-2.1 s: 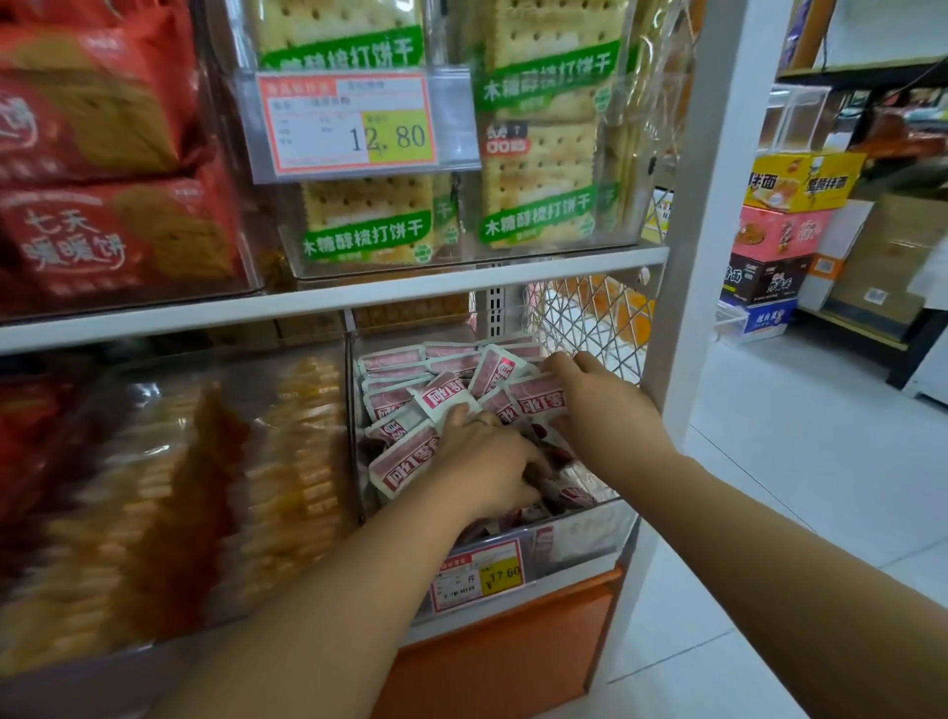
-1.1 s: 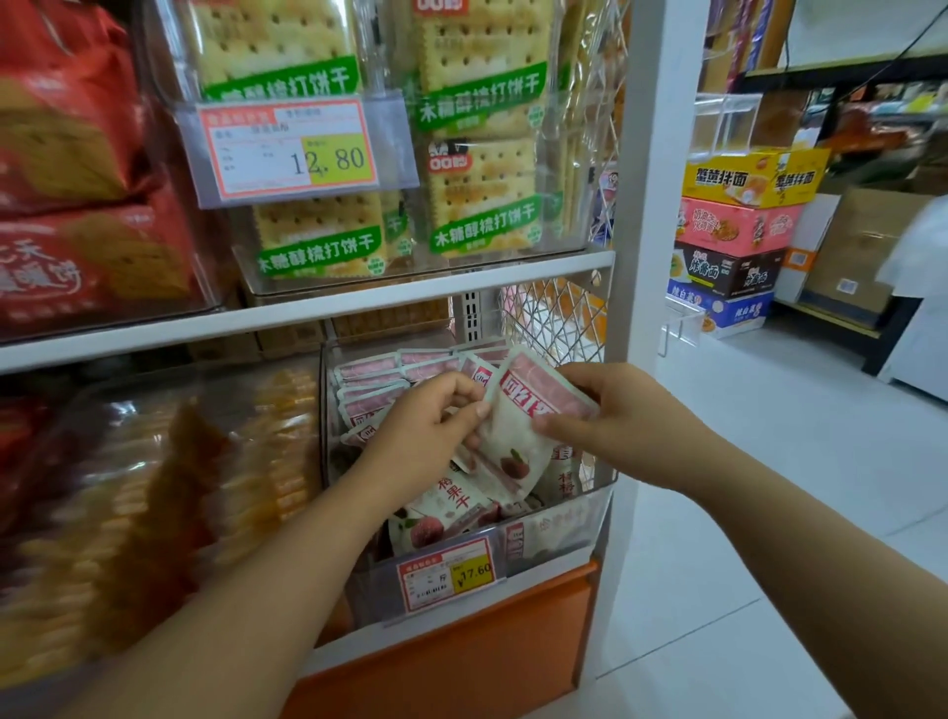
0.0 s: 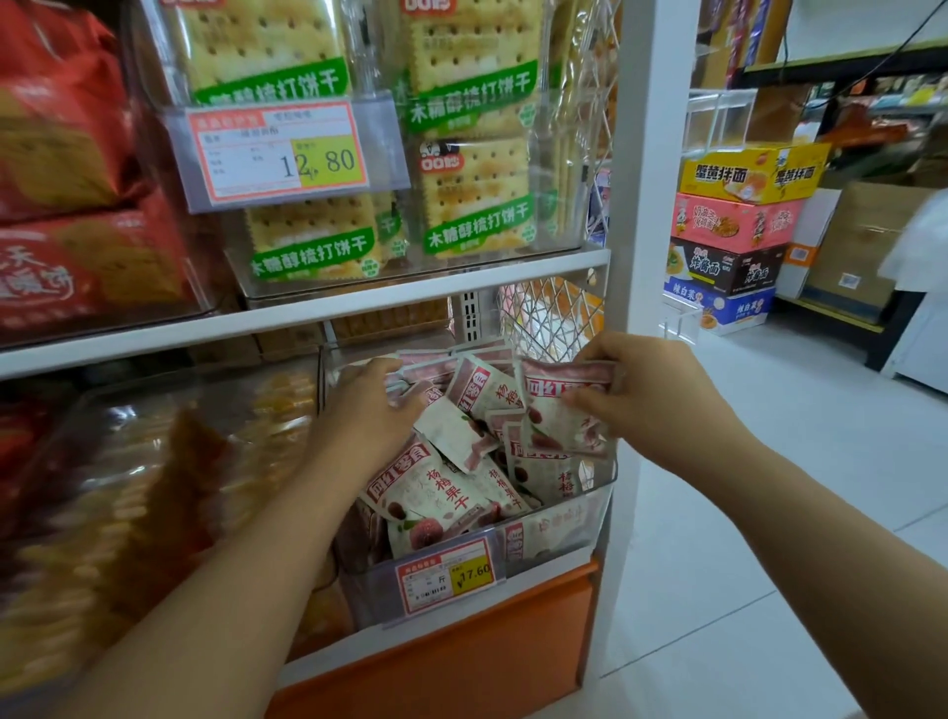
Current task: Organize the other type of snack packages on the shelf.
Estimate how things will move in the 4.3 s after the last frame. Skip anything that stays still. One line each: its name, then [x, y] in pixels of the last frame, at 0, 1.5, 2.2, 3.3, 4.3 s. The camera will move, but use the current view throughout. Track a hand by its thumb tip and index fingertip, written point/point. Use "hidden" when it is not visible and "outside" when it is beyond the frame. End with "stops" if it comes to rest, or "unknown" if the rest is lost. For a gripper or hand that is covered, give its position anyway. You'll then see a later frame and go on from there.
white and pink dried bayberry packet: [569, 408] [593, 465] [558, 474] stops
white and pink dried bayberry packet: [452, 430] [538, 447] [496, 418] [488, 467] [565, 472]
left hand: [426, 390]/[397, 361] [527, 432]/[536, 410] [476, 399]/[471, 385] [498, 513]/[511, 514] [566, 424]/[573, 437]
right hand: [564, 389]/[575, 375] [611, 449]/[597, 440] [602, 438]/[587, 428] [571, 449]/[541, 451] [592, 439]/[541, 428]

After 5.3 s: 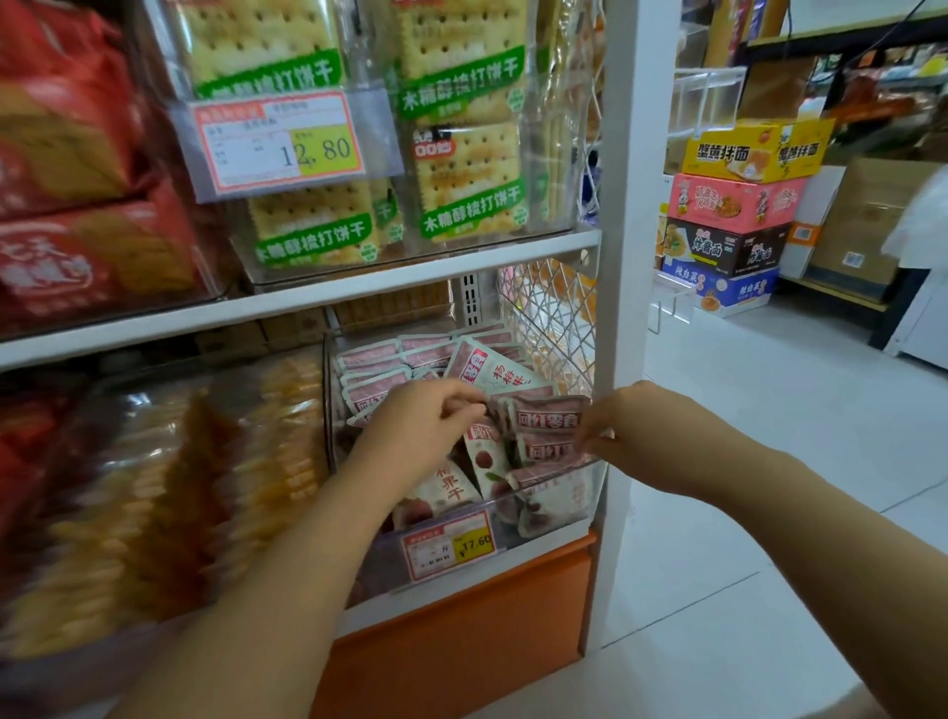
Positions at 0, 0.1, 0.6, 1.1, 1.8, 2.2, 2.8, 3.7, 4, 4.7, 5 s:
white and pink dried bayberry packet: [548, 420] [539, 420] [526, 416] [526, 416] [526, 416] [526, 416] [526, 416] [526, 416] [526, 416] hidden hidden
white and pink dried bayberry packet: [486, 452] [486, 452] [479, 439] [301, 394] [325, 397] [365, 492] [379, 448] [392, 478] [392, 474] [337, 373] [319, 364]
white and pink dried bayberry packet: [437, 492] [437, 492] [437, 492] [408, 471] [434, 384] [415, 473] [389, 501] hidden hidden hidden hidden
white and pink dried bayberry packet: [492, 371] [492, 371] [492, 371] [492, 371] [492, 371] [492, 371] [492, 371] [471, 372] [501, 379] hidden hidden
white and pink dried bayberry packet: hidden hidden hidden hidden hidden [376, 403] [376, 403] [376, 403] [376, 403] [376, 403] [351, 399]
left hand: [484, 408]/[490, 394] [460, 409]/[460, 382] [469, 402]/[472, 362] [272, 375]/[276, 352] [304, 362]/[316, 349] [384, 433]/[399, 427] [361, 420]/[401, 420] [408, 479]/[368, 470] [409, 468]/[372, 461] [328, 381]/[305, 384] [304, 372]/[286, 373]
right hand: [573, 434]/[569, 441] [555, 415]/[542, 419] [521, 450]/[513, 461] [418, 455]/[416, 386] [442, 382]/[440, 352] [418, 472]/[418, 433] [398, 501]/[406, 475] [469, 362]/[461, 359] [528, 360]/[506, 354] [412, 399]/[410, 364] [394, 430]/[398, 374]

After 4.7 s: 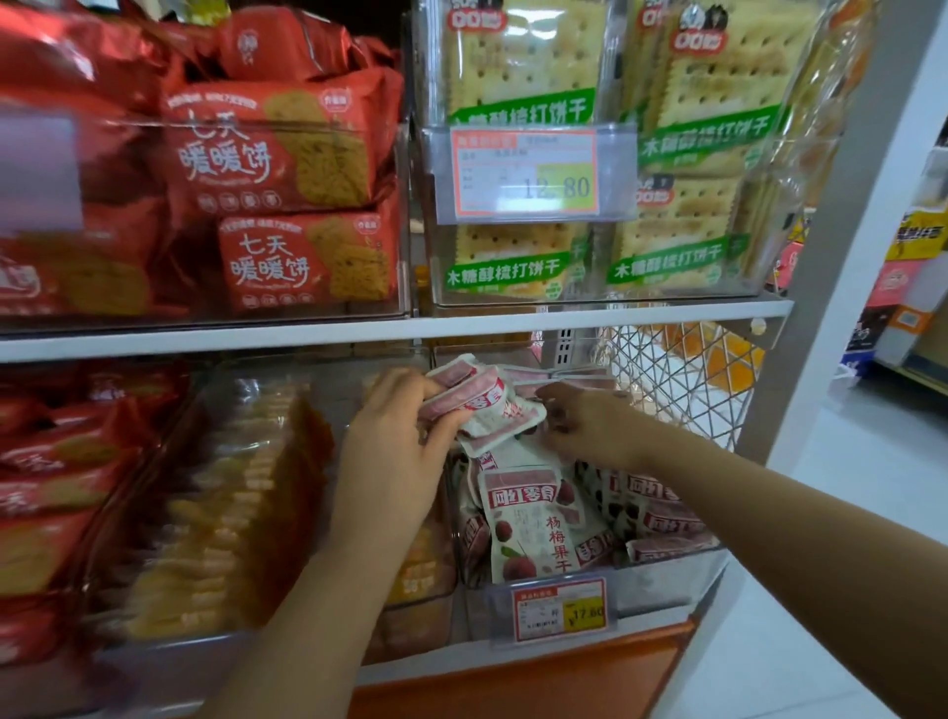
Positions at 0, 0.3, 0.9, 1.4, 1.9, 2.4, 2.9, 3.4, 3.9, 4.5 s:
white and pink dried bayberry packet: [483, 405] [465, 393] [480, 405] [534, 444] [503, 436] [494, 456] [514, 454] [521, 506] [525, 515] [544, 517]
white and pink dried bayberry packet: [518, 452] [496, 436] [624, 386] [610, 439] [578, 458] [556, 515] [513, 542] [516, 557] stops
left hand: [463, 409]/[444, 409] [439, 395]/[420, 393] [455, 398]/[440, 392] [525, 425]/[506, 439] [500, 408]/[495, 423] [510, 457]/[510, 473] [501, 430]/[502, 448] [520, 489]/[515, 513] [521, 486]/[513, 505] [540, 466]/[532, 412]
right hand: [524, 438]/[520, 399] [499, 466]/[505, 407] [632, 388]/[645, 366] [606, 452]/[605, 405] [563, 483]/[545, 452] [533, 522]/[581, 446] [531, 522]/[537, 504] [579, 451]/[561, 451] [537, 456]/[548, 460] [516, 443]/[506, 463]

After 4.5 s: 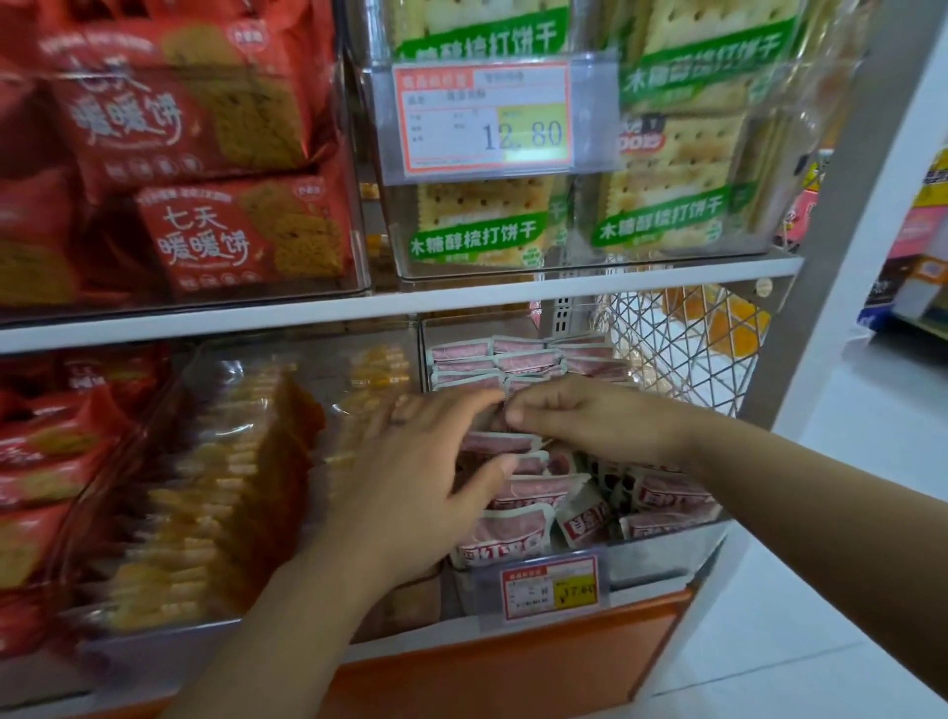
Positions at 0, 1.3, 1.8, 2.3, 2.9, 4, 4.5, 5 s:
white and pink dried bayberry packet: hidden [511, 417] [669, 408] [724, 408] [729, 406] [680, 425] [663, 385] [623, 445]
white and pink dried bayberry packet: hidden hidden hidden hidden hidden [549, 420] [598, 466] [572, 583]
left hand: [522, 446]/[516, 389] [508, 451]/[518, 423] [529, 433]/[538, 427] [549, 454]/[537, 431] [563, 482]/[531, 454] [514, 397]/[520, 402] [518, 452]/[522, 450] [487, 548]/[505, 556]
right hand: [501, 421]/[492, 442] [500, 425]/[543, 425] [692, 392]/[697, 399] [744, 400]/[736, 381] [744, 392]/[737, 398] [695, 426]/[660, 397] [701, 398]/[674, 363] [656, 442]/[674, 417]

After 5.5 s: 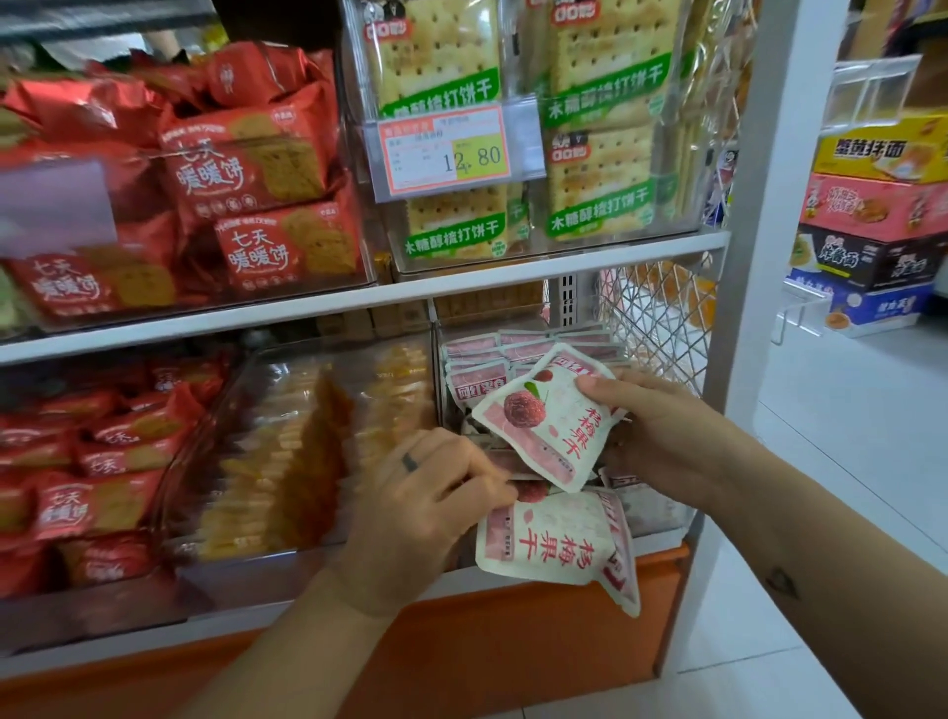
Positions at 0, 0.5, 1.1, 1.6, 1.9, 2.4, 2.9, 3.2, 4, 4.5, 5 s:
white and pink dried bayberry packet: [551, 415] [616, 381] [606, 404] [594, 403] [614, 372] [558, 400] [588, 434] [591, 430] [535, 471] [515, 476] [527, 469]
white and pink dried bayberry packet: [551, 540] [495, 463] [468, 475] [494, 476] [486, 407] [481, 374] [512, 378] [538, 371] [494, 413] [478, 340] [579, 334]
left hand: [523, 492]/[503, 481] [493, 453]/[471, 430] [447, 503]/[456, 469] [515, 489]/[489, 470] [502, 415]/[487, 386] [516, 384]/[507, 360] [518, 391]/[509, 364] [543, 393]/[533, 352] [492, 401]/[502, 373] [457, 328]/[460, 305] [571, 311]/[583, 301]
right hand: [571, 387]/[557, 398] [643, 356]/[644, 349] [627, 376]/[636, 369] [622, 381]/[623, 376] [639, 374]/[631, 378] [591, 399]/[596, 420] [601, 396]/[615, 391] [593, 403]/[615, 391] [529, 484]/[512, 418] [515, 484]/[497, 439] [570, 366]/[582, 311]

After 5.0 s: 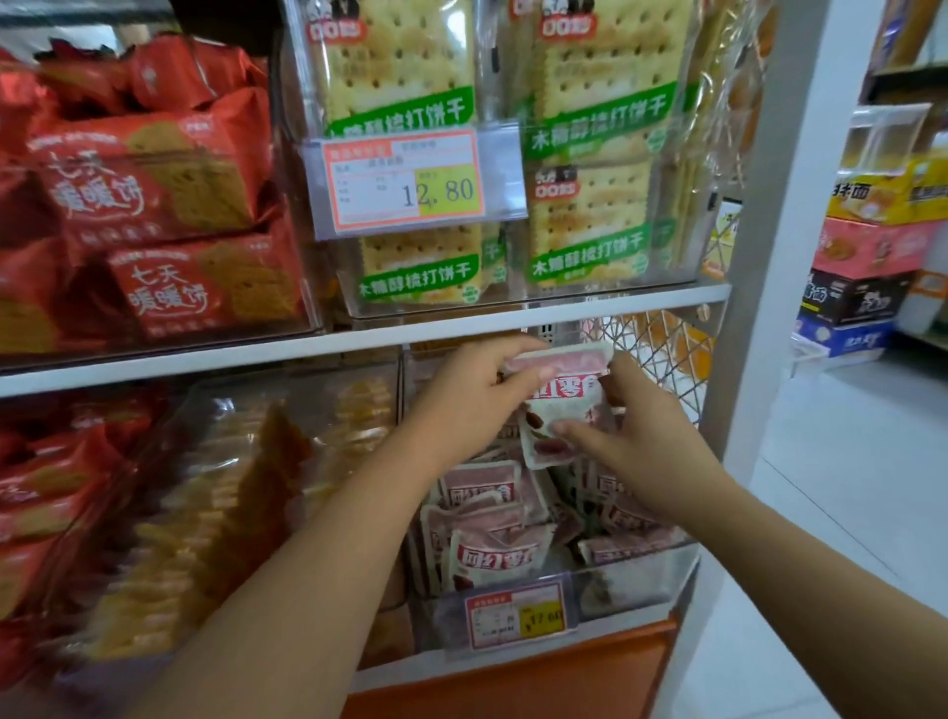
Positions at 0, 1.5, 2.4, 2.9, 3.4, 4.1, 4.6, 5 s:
white and pink dried bayberry packet: [563, 403] [520, 387] [533, 370] [529, 377] stops
white and pink dried bayberry packet: hidden hidden hidden hidden [557, 382] [576, 392] stops
left hand: [553, 361]/[566, 350] [521, 497]/[528, 492] [508, 488]/[518, 470] [500, 486]/[517, 470] [500, 449]/[520, 467] [537, 524]/[551, 504] [565, 516]/[560, 498] [539, 484]/[534, 482]
right hand: [550, 422]/[564, 359] [511, 378]/[523, 365] [519, 409]/[504, 408] [515, 496]/[505, 470] [553, 370]/[560, 355] [580, 383]/[581, 369] [581, 389]/[577, 362] [584, 390]/[580, 362]

